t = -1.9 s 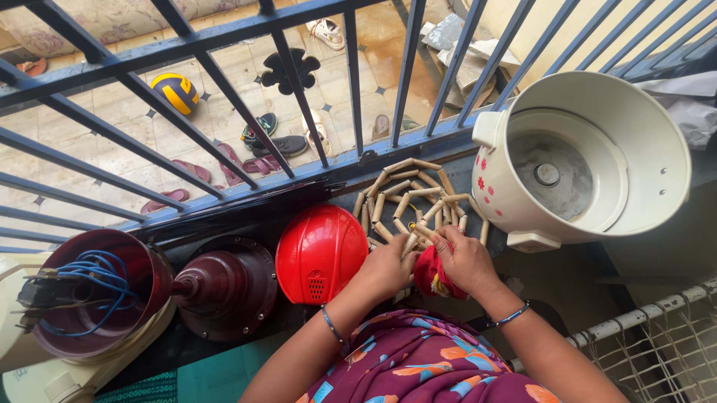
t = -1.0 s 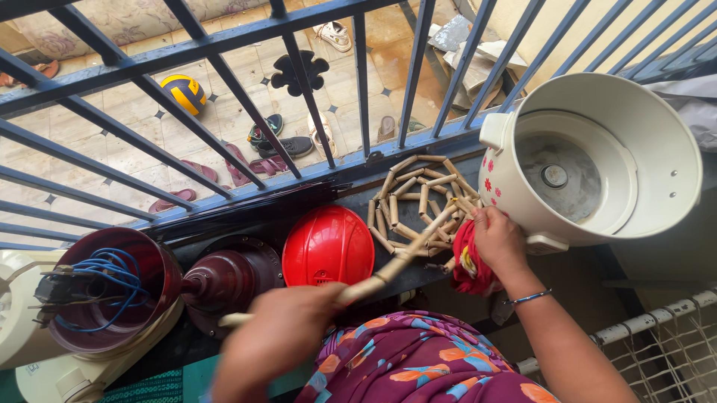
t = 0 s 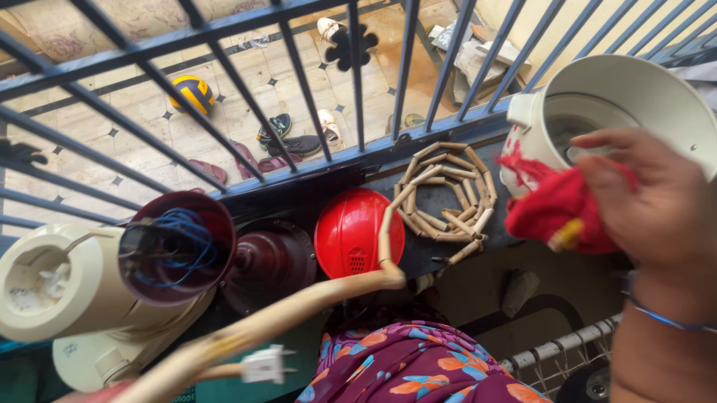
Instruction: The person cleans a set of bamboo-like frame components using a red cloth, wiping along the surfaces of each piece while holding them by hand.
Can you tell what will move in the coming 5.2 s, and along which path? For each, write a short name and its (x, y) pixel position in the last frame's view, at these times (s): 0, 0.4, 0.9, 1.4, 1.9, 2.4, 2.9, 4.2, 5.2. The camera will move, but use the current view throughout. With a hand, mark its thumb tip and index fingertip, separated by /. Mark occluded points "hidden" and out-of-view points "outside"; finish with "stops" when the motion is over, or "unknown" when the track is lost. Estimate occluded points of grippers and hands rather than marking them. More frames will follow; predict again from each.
segmented bamboo-like cord with white plug: (401, 218) (373, 269) (414, 230) (406, 221) (405, 221) (400, 194) (413, 231) (396, 204) (414, 200)
red cloth: (560, 207) (431, 319) (527, 216) (490, 209) (339, 300) (383, 240) (349, 245) (401, 321) (345, 242)
right hand: (574, 166)/(572, 144) (452, 303)/(431, 268) (572, 126)/(569, 119) (481, 162)/(499, 126) (337, 285)/(298, 262) (380, 240)/(376, 209) (351, 279)/(340, 254) (370, 318)/(364, 304) (370, 270)/(361, 224)

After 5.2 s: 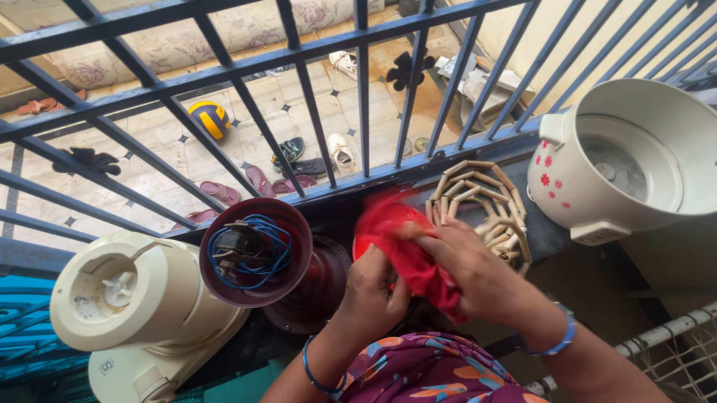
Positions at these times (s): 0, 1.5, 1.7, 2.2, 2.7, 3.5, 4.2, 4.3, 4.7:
segmented bamboo-like cord with white plug: (479, 207) (474, 198) (452, 245) (466, 202) (468, 207) (467, 211) (468, 211) (467, 207) (477, 206)
red cloth: (409, 249) (460, 242) (498, 207) (468, 226) (474, 248) (448, 262) (462, 261) (472, 244) (449, 251)
left hand: (407, 267)/(404, 249) (391, 226)/(385, 217) (387, 224)/(383, 215) (388, 225)/(386, 214) (389, 227)/(385, 218) (379, 234)/(376, 222) (377, 238)/(378, 228) (373, 238)/(375, 227) (407, 262)/(407, 248)
right hand: (434, 276)/(426, 231) (465, 280)/(440, 260) (527, 202)/(530, 176) (482, 224)/(475, 215) (454, 269)/(429, 249) (450, 285)/(417, 269) (462, 282)/(437, 256) (481, 256)/(468, 228) (434, 272)/(434, 235)

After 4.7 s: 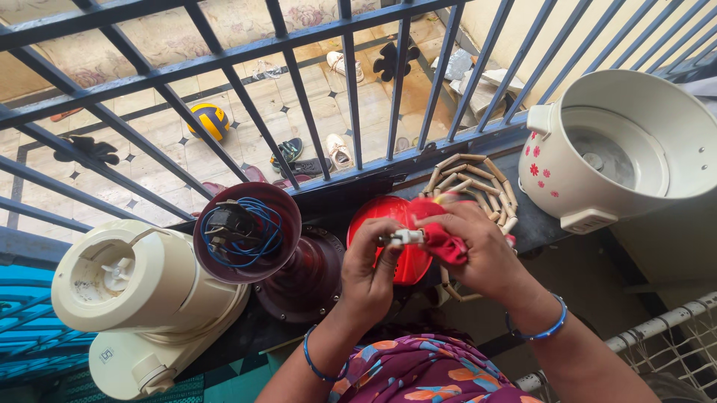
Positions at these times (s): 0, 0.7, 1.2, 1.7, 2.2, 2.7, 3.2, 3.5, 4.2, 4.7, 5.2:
segmented bamboo-like cord with white plug: (465, 188) (456, 181) (460, 190) (446, 193) (465, 186) (464, 199) (447, 203) (458, 193) (454, 216) (455, 196) (463, 186)
red cloth: (439, 233) (451, 227) (447, 242) (476, 226) (432, 227) (438, 258) (534, 205) (448, 241) (492, 236) (471, 229) (482, 230)
left hand: (398, 244)/(397, 230) (384, 248)/(381, 232) (376, 235)/(375, 221) (381, 236)/(377, 223) (394, 247)/(392, 234) (421, 251)/(419, 244) (398, 236)/(403, 225) (389, 225)/(393, 213) (375, 234)/(381, 219) (398, 229)/(405, 217) (424, 219)/(428, 212)
right hand: (424, 254)/(424, 218) (442, 234)/(442, 222) (427, 268)/(433, 231) (469, 212)/(479, 199) (420, 232)/(422, 213) (420, 264)/(427, 250) (566, 182)/(581, 164) (437, 270)/(422, 248) (482, 255)/(487, 237) (447, 232)/(458, 211) (460, 217)/(465, 199)

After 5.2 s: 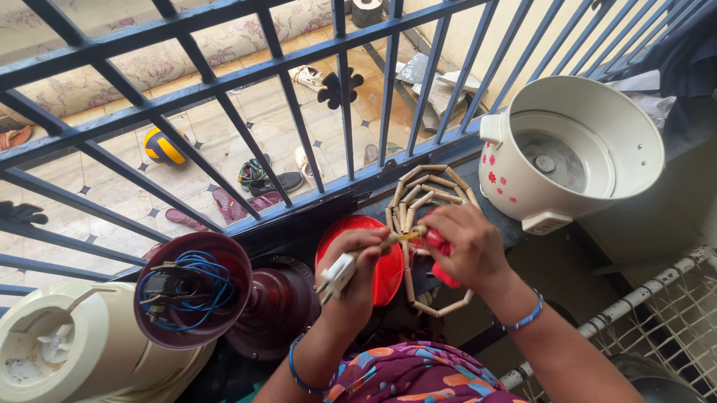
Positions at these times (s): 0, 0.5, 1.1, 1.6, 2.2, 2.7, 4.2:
segmented bamboo-like cord with white plug: (417, 213) (422, 235) (440, 224) (432, 221) (467, 234) (479, 239) (426, 177)
red cloth: (440, 255) (457, 231) (458, 171) (463, 191) (446, 182) (453, 171) (456, 219)
left hand: (379, 252)/(383, 244) (421, 182)/(416, 175) (446, 141)/(433, 123) (422, 137)/(412, 126) (451, 137)/(438, 126) (463, 154)/(451, 145) (433, 165)/(418, 144)
right hand: (418, 243)/(420, 225) (429, 199)/(424, 183) (435, 163)/(431, 153) (448, 177)/(449, 163) (450, 179)/(441, 138) (450, 178)/(445, 143) (448, 189)/(441, 170)

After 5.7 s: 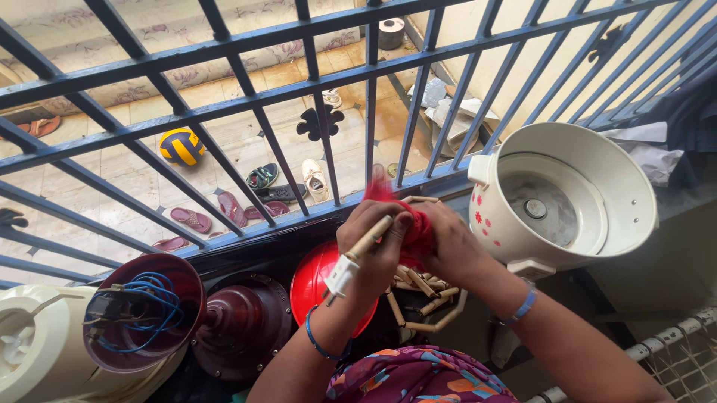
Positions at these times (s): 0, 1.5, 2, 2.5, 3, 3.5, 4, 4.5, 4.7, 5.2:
segmented bamboo-like cord with white plug: (412, 280) (396, 239) (397, 239) (402, 239) (409, 236) (409, 243) (407, 247) stops
red cloth: (409, 224) (427, 268) (430, 269) (437, 264) (441, 252) (440, 272) (441, 268) (446, 271) (443, 268) (437, 274)
left hand: (401, 214)/(397, 208) (336, 212)/(343, 204) (364, 219)/(370, 212) (378, 227)/(383, 216) (413, 243)/(403, 225) (388, 250)/(393, 241) (400, 254)/(398, 245) (355, 235)/(372, 240) (367, 241)/(384, 251) (422, 266)/(390, 212)
right hand: (418, 242)/(412, 202) (411, 240)/(411, 221) (418, 239)/(411, 221) (426, 241)/(423, 221) (433, 238)/(429, 218) (429, 254)/(429, 235) (432, 259)/(430, 238) (437, 259)/(435, 237) (432, 263)/(429, 242) (423, 265)/(435, 236)

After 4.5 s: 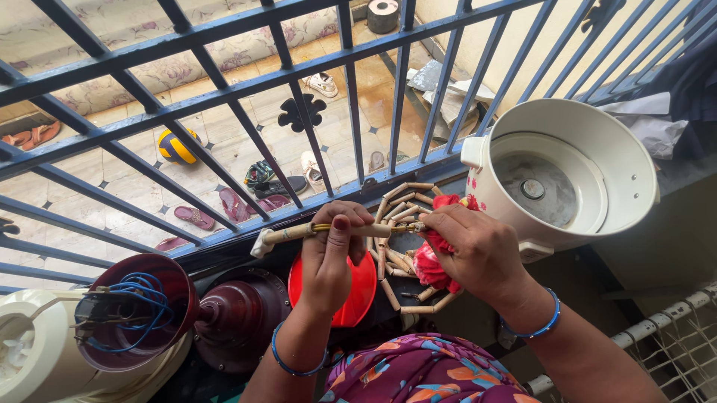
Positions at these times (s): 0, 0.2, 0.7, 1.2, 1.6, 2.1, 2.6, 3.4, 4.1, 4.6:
segmented bamboo-like cord with white plug: (394, 229) (395, 233) (396, 231) (402, 229) (389, 215) (387, 223) (389, 223) (375, 227) (385, 218) (388, 213)
red cloth: (437, 252) (434, 249) (428, 255) (481, 198) (425, 249) (426, 244) (429, 279) (412, 205) (423, 246) (421, 242)
left hand: (341, 220)/(360, 225) (354, 226)/(372, 235) (413, 247)/(377, 195) (375, 224)/(335, 188) (351, 220)/(311, 196) (355, 224)/(314, 193) (375, 227)/(350, 194) (392, 229)/(387, 219) (345, 216)/(341, 203) (365, 217)/(363, 200)
right hand: (428, 240)/(424, 218) (424, 244)/(418, 223) (414, 247)/(423, 217) (461, 209)/(486, 163) (435, 235)/(426, 207) (410, 244)/(412, 208) (414, 245)/(419, 227) (403, 256)/(405, 200) (417, 245)/(424, 210) (406, 242)/(408, 206)

